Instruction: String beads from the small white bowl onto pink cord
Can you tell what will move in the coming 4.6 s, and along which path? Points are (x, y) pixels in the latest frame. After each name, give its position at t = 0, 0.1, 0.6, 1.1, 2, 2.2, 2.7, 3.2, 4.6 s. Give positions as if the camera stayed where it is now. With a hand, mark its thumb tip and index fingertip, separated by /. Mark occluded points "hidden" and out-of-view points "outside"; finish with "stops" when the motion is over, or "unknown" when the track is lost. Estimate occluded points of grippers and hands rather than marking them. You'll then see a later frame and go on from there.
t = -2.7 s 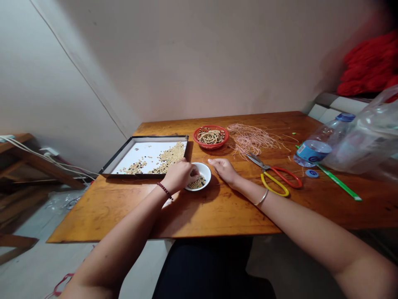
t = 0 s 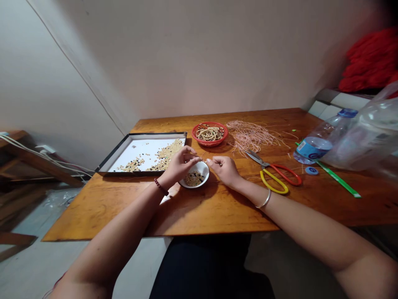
left hand: (202, 160)/(196, 156) (202, 160)/(195, 155) (202, 160)/(194, 155) (202, 159)/(194, 156) (203, 160)/(197, 159) (203, 159)/(198, 159) (202, 159)/(198, 158) (203, 160)/(199, 159) (207, 166)/(205, 165)

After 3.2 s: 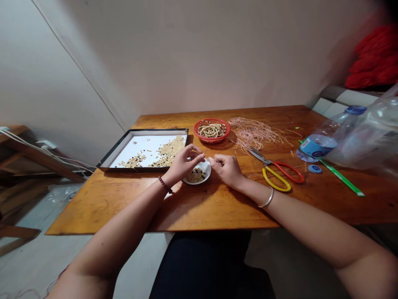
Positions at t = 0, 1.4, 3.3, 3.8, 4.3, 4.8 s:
pink cord strung with beads: (207, 159) (209, 161) (219, 152) (218, 152) (216, 155) (219, 164)
left hand: (206, 156)/(201, 155) (209, 163)/(207, 162) unknown
right hand: (209, 160)/(222, 169) (211, 158)/(218, 168) (220, 149)/(219, 154) (220, 149)/(218, 154) (214, 151)/(215, 159) (214, 153)/(214, 161)

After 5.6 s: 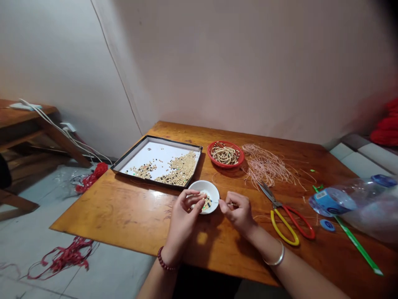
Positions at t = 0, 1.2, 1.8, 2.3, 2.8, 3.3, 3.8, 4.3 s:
pink cord strung with beads: (226, 204) (221, 206) (222, 208) (217, 207) (217, 208) (218, 200) (221, 196) (221, 196)
left hand: (206, 199)/(199, 194) (210, 204)/(201, 191) (211, 205)/(202, 191) (216, 212)/(216, 214) (214, 212)/(214, 214) (204, 204)/(204, 201) (212, 217)/(206, 203) (206, 217)/(207, 211)
right hand: (219, 200)/(232, 211) (215, 205)/(228, 215) (216, 204)/(228, 216) (218, 205)/(223, 217) (217, 200)/(220, 216) (218, 196)/(219, 208) (222, 188)/(222, 200) (222, 188)/(224, 202)

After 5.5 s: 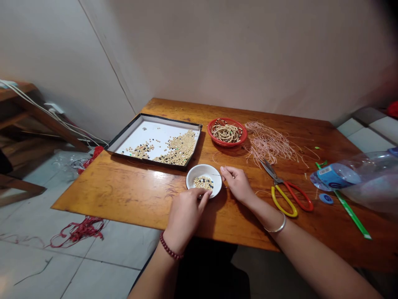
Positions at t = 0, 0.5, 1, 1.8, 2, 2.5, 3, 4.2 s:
pink cord strung with beads: (221, 175) (222, 176) (223, 183) (223, 183) (222, 185) (215, 194) (215, 190) (222, 172)
left hand: (210, 193)/(209, 197) (206, 190)/(207, 186) (206, 186)/(202, 178) (209, 189)/(205, 182) (209, 189)/(206, 183) (213, 195)/(212, 196) (210, 195)/(218, 192) (206, 197)/(204, 203)
right hand: (221, 168)/(225, 181) (221, 167)/(225, 181) (215, 180)/(223, 189) (215, 181)/(223, 190) (214, 182)/(222, 192) (215, 183)/(221, 195) (214, 182)/(218, 192) (222, 169)/(226, 181)

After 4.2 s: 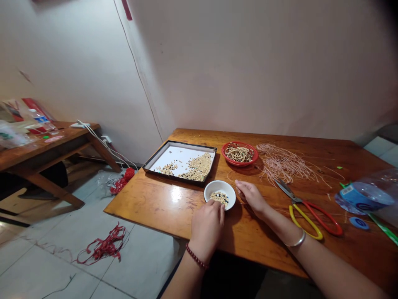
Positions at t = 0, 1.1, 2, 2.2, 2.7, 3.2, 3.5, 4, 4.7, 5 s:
pink cord strung with beads: (236, 184) (236, 188) (236, 187) (235, 187) (236, 187) (235, 184) (234, 185) (235, 186) (237, 193) (236, 196)
left hand: (223, 206)/(222, 213) (227, 209)/(225, 213) (228, 213)/(226, 211) (228, 209)/(225, 212) (225, 207)/(222, 212) (224, 210)/(225, 210) (223, 209)/(226, 210) (223, 210)/(227, 207) (226, 204)/(226, 199) (228, 202)/(223, 196)
right hand: (236, 181)/(241, 193) (235, 184)/(241, 193) (234, 184)/(241, 193) (234, 184)/(241, 193) (234, 184)/(241, 193) (233, 182)/(241, 192) (234, 182)/(241, 192) (233, 184)/(241, 193) (229, 192)/(238, 199) (228, 196)/(238, 203)

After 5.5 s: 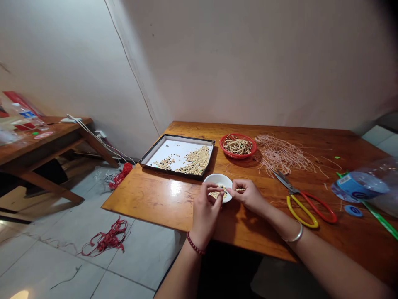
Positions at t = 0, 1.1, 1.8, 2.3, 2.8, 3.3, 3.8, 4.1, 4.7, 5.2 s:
right hand: (226, 191)/(236, 196) (226, 191)/(236, 196) (226, 192)/(236, 196) (227, 191)/(231, 195) (225, 192)/(227, 193) (227, 193)/(236, 191) stops

